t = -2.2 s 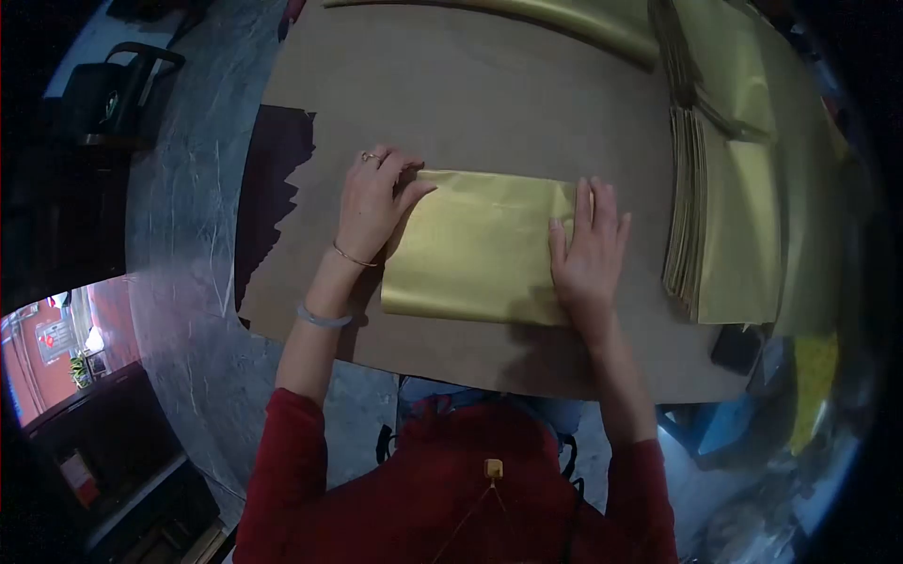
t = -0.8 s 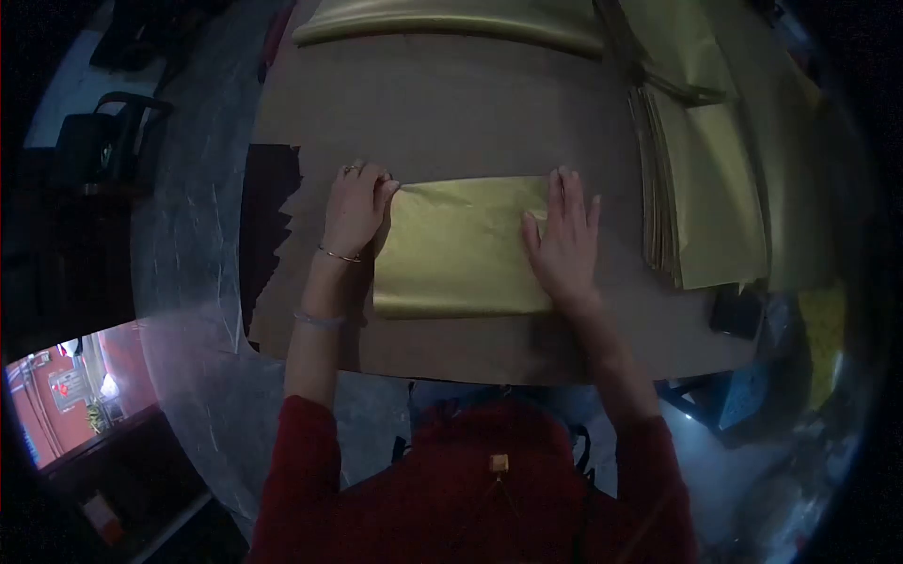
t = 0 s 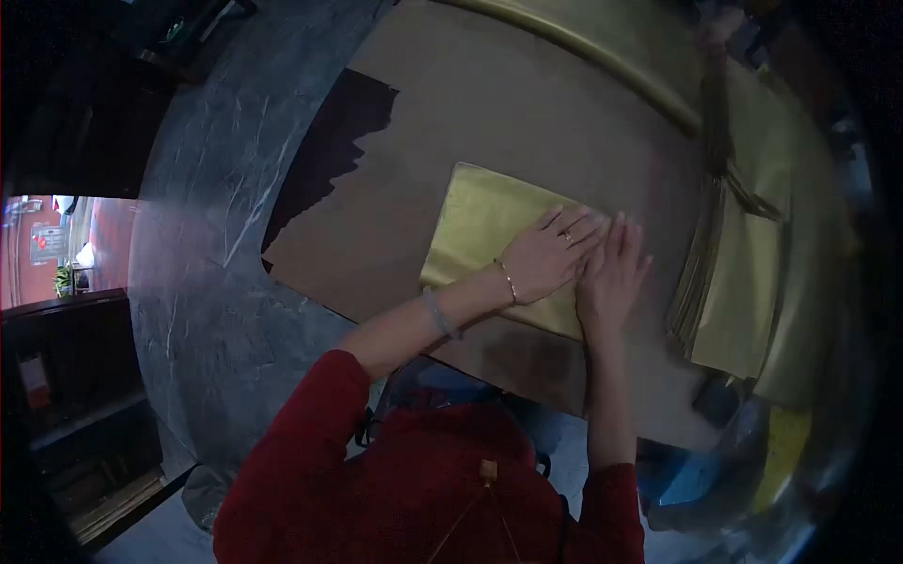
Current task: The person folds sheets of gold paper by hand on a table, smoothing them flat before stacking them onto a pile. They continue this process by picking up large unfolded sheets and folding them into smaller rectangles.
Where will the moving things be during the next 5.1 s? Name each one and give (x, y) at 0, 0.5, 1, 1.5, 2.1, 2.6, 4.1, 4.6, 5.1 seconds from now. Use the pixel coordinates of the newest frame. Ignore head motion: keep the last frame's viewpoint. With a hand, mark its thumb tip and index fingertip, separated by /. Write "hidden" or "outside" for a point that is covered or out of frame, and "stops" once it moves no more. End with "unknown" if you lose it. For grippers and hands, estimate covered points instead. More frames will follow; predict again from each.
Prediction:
folded gold paper sheet: (515, 251) (518, 250) (522, 250) (527, 253) (539, 258) (531, 257) stops
left hand: (580, 265)/(601, 231) (584, 258)/(594, 217) (535, 232)/(529, 184) (528, 227)/(502, 173) (514, 214)/(477, 163) (515, 294)/(543, 246) (480, 315)/(546, 242) (436, 302)/(514, 228) (424, 294)/(502, 217)
right hand: (601, 248)/(620, 218) (601, 251)/(620, 219) (602, 249)/(621, 217) (603, 251)/(622, 220) (604, 251)/(625, 222) (603, 251)/(624, 221) (586, 293)/(611, 265) unknown

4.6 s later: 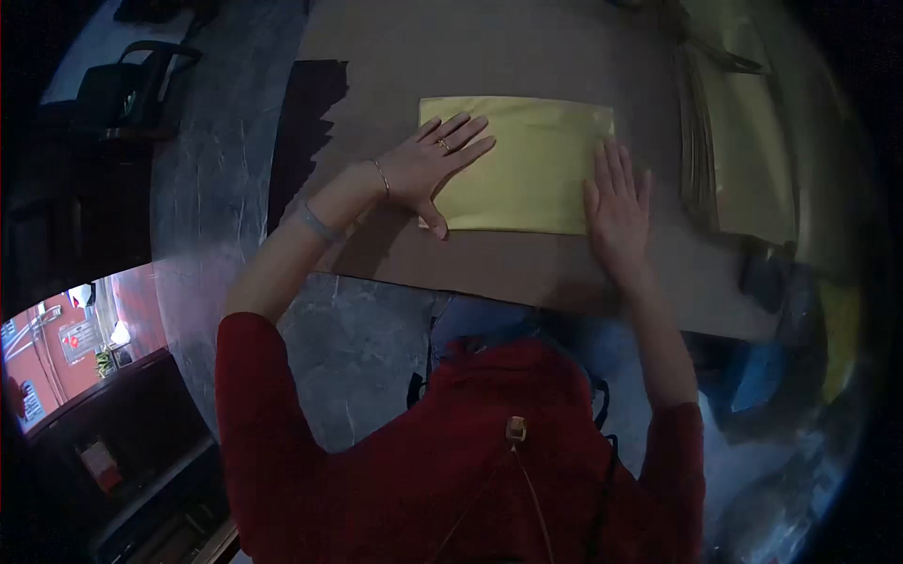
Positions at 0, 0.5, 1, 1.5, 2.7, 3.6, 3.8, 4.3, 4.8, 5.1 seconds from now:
folded gold paper sheet: (516, 164) (517, 163) (521, 164) (521, 163) (522, 161) (516, 160) (521, 162) (527, 162) (573, 171) (612, 175)
left hand: (440, 236)/(490, 139) (427, 232)/(476, 134) (430, 236)/(465, 125) (512, 200)/(500, 113) (437, 130)/(395, 104) (496, 181)/(468, 142) (499, 183)/(470, 144) (575, 253)/(582, 194) (614, 220)/(628, 201) (599, 82)/(588, 53)

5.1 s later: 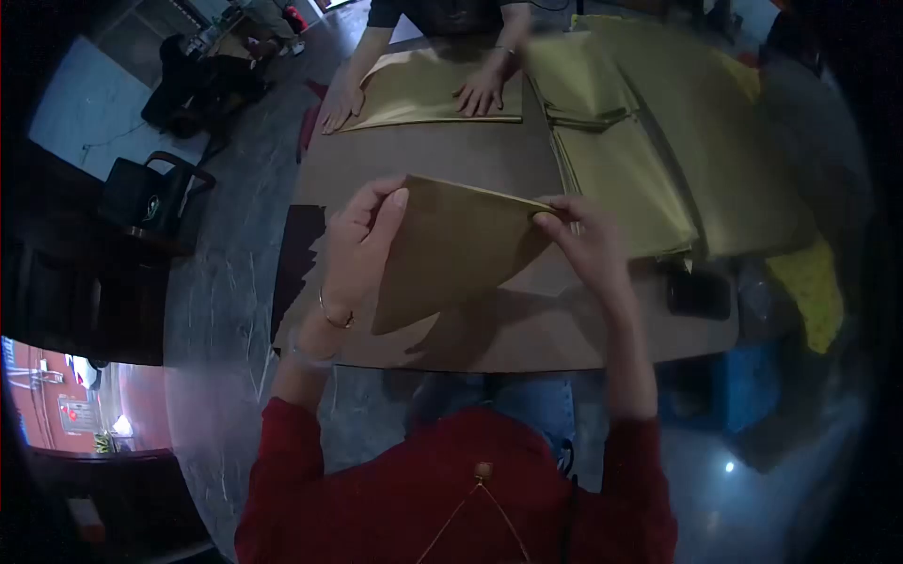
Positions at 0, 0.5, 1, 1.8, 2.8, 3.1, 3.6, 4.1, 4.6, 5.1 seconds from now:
folded gold paper sheet: (451, 247) (514, 262) (538, 245) (626, 186) stops
left hand: (398, 198)/(400, 184) (440, 289)/(430, 280) (449, 201)/(455, 188) (566, 159)/(535, 150) (580, 195)/(552, 184) (647, 256)/(646, 206) (642, 258)/(646, 229) (693, 235)/(718, 215) (703, 217)/(710, 212) (714, 215)/(713, 212)
right hand: (535, 224)/(539, 205) (589, 242)/(590, 241) (613, 287)/(619, 308) (672, 271)/(663, 271) (694, 243)/(703, 226) (690, 267)/(706, 248) (684, 256)/(687, 239) (710, 261)/(722, 237) (726, 252)/(726, 241) (729, 245)/(733, 238)

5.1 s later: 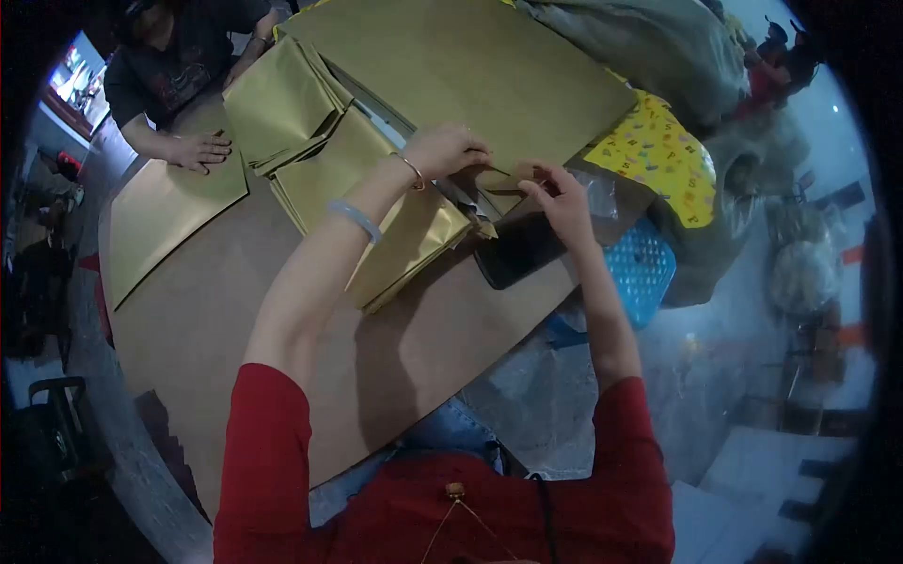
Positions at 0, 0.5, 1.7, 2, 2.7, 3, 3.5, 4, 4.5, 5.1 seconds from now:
large gold paper sheet: (466, 73) (468, 73) (464, 73) (465, 72) (458, 59) (460, 37) outside outside (108, 194) (236, 338)
left hand: (487, 165)/(487, 158) (481, 143)/(483, 127) (489, 148)/(484, 144) (486, 168)/(482, 159) (486, 116)/(510, 104) (515, 29)/(538, 14) unknown
right hand: (523, 185)/(526, 172) (522, 188)/(524, 180) (521, 184)/(522, 175) (523, 180)/(524, 176) (547, 117)/(558, 92) (599, 114)/(677, 79) (695, 153)/(762, 167) (768, 77)/(760, 34) unknown

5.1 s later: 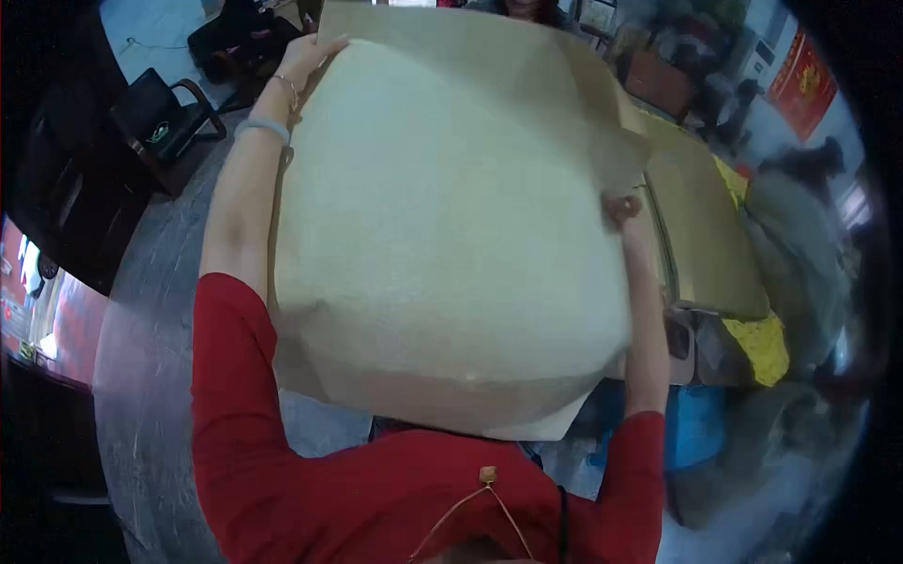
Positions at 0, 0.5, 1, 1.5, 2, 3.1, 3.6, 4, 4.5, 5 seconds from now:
large gold paper sheet: (459, 226) (439, 269) (437, 269) (448, 269) (449, 248) (450, 263) (443, 259) (442, 252) stops
left hand: (349, 38)/(340, 41) (326, 240)/(316, 216) (293, 336)/(300, 327) (303, 347)/(322, 335) (300, 315)/(319, 302) (315, 274)/(321, 277) (320, 245)/(323, 241) (322, 237)/(325, 245) (323, 230)/(323, 241) (317, 231)/(319, 243)
right hand: (606, 199)/(611, 197) (557, 259)/(580, 235) (572, 364)/(563, 352) (577, 361)/(564, 341) (579, 338)/(568, 319) (561, 302)/(561, 291) (546, 266)/(564, 242) (556, 258)/(553, 246) stops

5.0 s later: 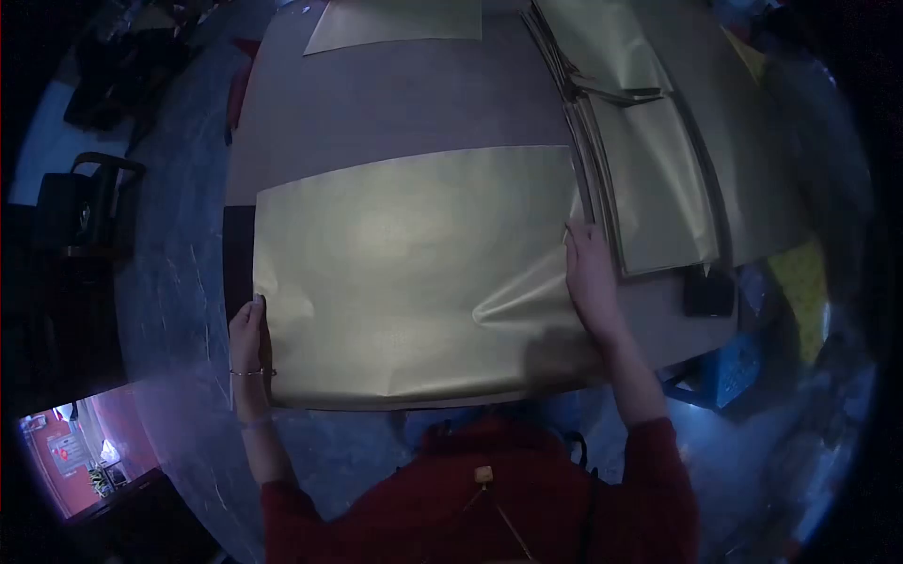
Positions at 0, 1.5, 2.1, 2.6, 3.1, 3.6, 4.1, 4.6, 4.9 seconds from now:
large gold paper sheet: (420, 271) (385, 280) (387, 281) (415, 270) (419, 270) (408, 273) (389, 280) stops

